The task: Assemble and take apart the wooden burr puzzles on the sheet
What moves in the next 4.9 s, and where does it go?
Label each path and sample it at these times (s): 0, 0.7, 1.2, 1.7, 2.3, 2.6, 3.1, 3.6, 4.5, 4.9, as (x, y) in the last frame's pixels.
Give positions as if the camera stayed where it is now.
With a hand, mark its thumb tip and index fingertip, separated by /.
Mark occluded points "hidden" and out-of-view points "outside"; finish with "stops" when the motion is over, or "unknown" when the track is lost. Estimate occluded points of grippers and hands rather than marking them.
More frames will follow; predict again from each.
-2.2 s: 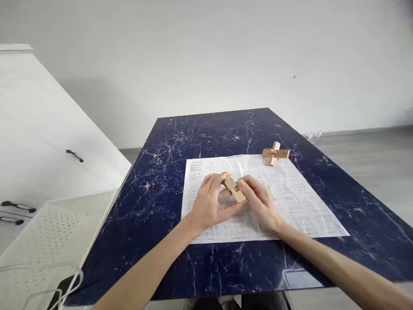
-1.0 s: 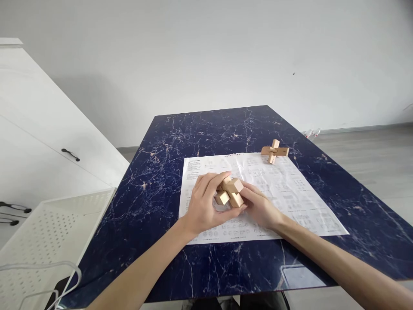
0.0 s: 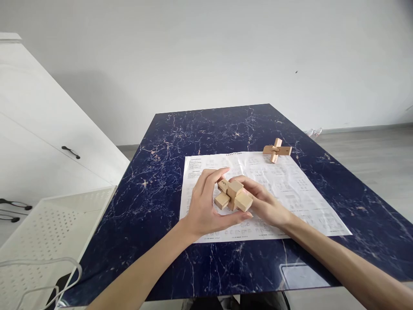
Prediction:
light wooden block burr puzzle: (232, 195) (231, 187) (230, 185) (228, 186) (230, 178) (232, 177) (232, 178) (234, 179) (232, 187) (232, 192)
left hand: (255, 219)/(233, 171) (243, 200)/(241, 183) (235, 185)/(241, 184) (234, 183)/(237, 189) (237, 187)/(238, 174) (238, 188)/(235, 172) (238, 187)/(235, 182) (243, 204)/(230, 164) (244, 208)/(237, 173) (245, 209)/(238, 178)
right hand: (236, 194)/(228, 190) (239, 192)/(239, 195) (236, 187)/(244, 198) (235, 183)/(245, 199) (237, 182)/(243, 196) (237, 184)/(248, 197) (237, 184)/(247, 196) (238, 184)/(249, 194) (235, 187)/(224, 192) (234, 188)/(226, 197)

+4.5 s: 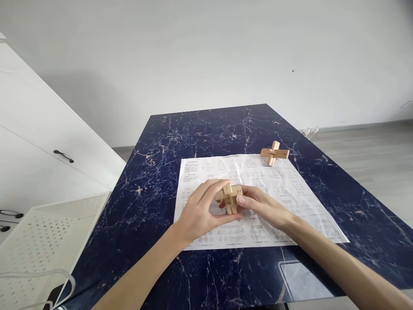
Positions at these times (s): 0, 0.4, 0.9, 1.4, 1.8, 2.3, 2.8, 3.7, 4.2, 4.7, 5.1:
light wooden block burr puzzle: (229, 196) (229, 201) (217, 186) (219, 187) (218, 187) (217, 185) (220, 188) (216, 184) (219, 187) stops
light notched wooden puzzle piece: hidden hidden (255, 181) (255, 184) (244, 183) (241, 181) (238, 186) (238, 197) (246, 196) (238, 180) (237, 188)
left hand: (242, 219)/(234, 183) (243, 220)/(235, 188) (232, 201)/(218, 175) (236, 204)/(221, 175) (233, 201)/(220, 175) (232, 198)/(219, 174) (237, 205)/(223, 177) (230, 197)/(218, 173) (235, 203)/(222, 175) (234, 204)/(220, 174) (233, 205)/(218, 173)
right hand: (233, 198)/(221, 201) (231, 197)/(223, 206) (259, 170)/(241, 189) (264, 167)/(243, 198) (244, 175)/(241, 194) (240, 184)/(228, 170) (240, 188)/(225, 177) (238, 192)/(225, 195) (238, 184)/(224, 181) (241, 183)/(230, 169) (241, 181)/(222, 183)

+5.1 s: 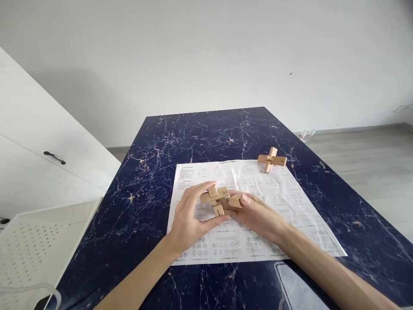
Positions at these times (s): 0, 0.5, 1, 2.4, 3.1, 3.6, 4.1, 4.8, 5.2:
light wooden block burr puzzle: (216, 198) (220, 204) stops
left hand: (229, 218)/(214, 184) (232, 222)/(219, 189) (236, 221)/(225, 196) (228, 209)/(220, 194) (231, 210)/(222, 196) (238, 219)/(220, 195) (235, 220)/(222, 195) (224, 207)/(221, 194) (225, 208)/(222, 194)
right hand: (237, 195)/(218, 195) (231, 201)/(212, 199) (224, 205)/(212, 203) (214, 213)/(220, 212) (219, 212)/(227, 218) (227, 198)/(213, 210) (229, 197)/(212, 207) (217, 212)/(223, 219) (219, 212)/(224, 222)

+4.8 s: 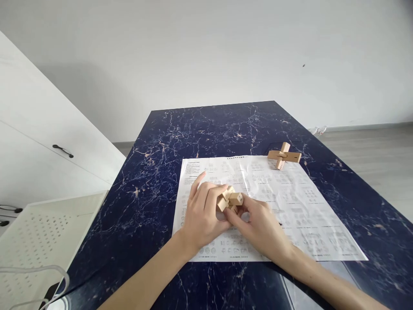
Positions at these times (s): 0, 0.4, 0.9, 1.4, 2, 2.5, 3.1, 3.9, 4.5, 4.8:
light wooden block burr puzzle: (229, 200) (230, 201) (224, 198) (227, 198) (226, 192) (230, 201) (230, 199) (229, 198) (235, 193) (257, 178)
left hand: (233, 203)/(231, 190) (235, 204)/(232, 189) (232, 204)/(226, 187) (243, 215)/(228, 183) (237, 218)/(234, 180) (241, 232)/(244, 190) (243, 232)/(241, 188) (242, 227)/(238, 185) (242, 227)/(230, 170) (232, 208)/(227, 176)
right hand: (225, 208)/(231, 215) (228, 208)/(233, 219) (230, 199)/(232, 208) (237, 194)/(237, 212) (246, 192)/(246, 186) (239, 202)/(241, 208) (242, 194)/(243, 211) (238, 191)/(243, 218) (248, 185)/(253, 212) (269, 174)/(275, 198)

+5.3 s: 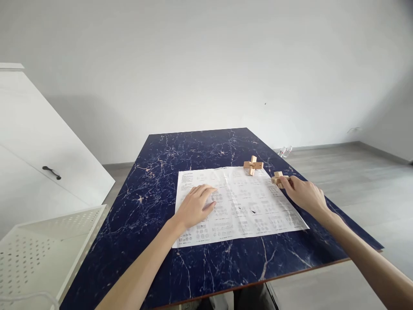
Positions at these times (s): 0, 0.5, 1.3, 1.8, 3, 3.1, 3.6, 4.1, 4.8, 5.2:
brown wooden cross puzzle: (253, 165) (253, 165) (251, 167) (223, 168) (209, 186) stops
left hand: (215, 203)/(219, 192) (213, 202)/(217, 195) (210, 201)/(215, 197) (211, 195)/(212, 187) (219, 198)/(212, 177) (219, 199)/(212, 178) (219, 199)/(210, 178) (220, 204)/(210, 180) (222, 206)/(213, 180) (218, 196)/(212, 177)
right hand: (281, 179)/(287, 188) (282, 172)/(284, 177) (256, 165)/(257, 168) (231, 164)/(233, 173) (216, 186)/(219, 192) (217, 186)/(218, 192) (218, 185)/(216, 190) (218, 189)/(220, 194) (218, 190)/(219, 193) (221, 185)/(219, 189)

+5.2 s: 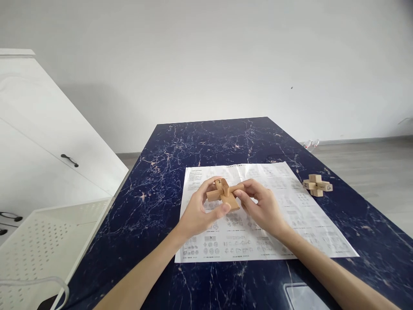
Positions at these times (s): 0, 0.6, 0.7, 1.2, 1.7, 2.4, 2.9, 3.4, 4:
left hand: (232, 206)/(224, 178) (225, 200)/(231, 184) (223, 194)/(234, 188) (232, 201)/(232, 195) (229, 197)/(232, 193) (235, 209)/(230, 190) (235, 207)/(228, 196) (234, 207)/(226, 193) unknown
right hand: (235, 190)/(233, 193) (235, 189)/(237, 198) (236, 188)/(237, 197) (236, 189)/(238, 199) (237, 186)/(234, 191) (237, 194)/(236, 203) (236, 193)/(238, 206) (236, 196)/(238, 208) (240, 192)/(234, 201)

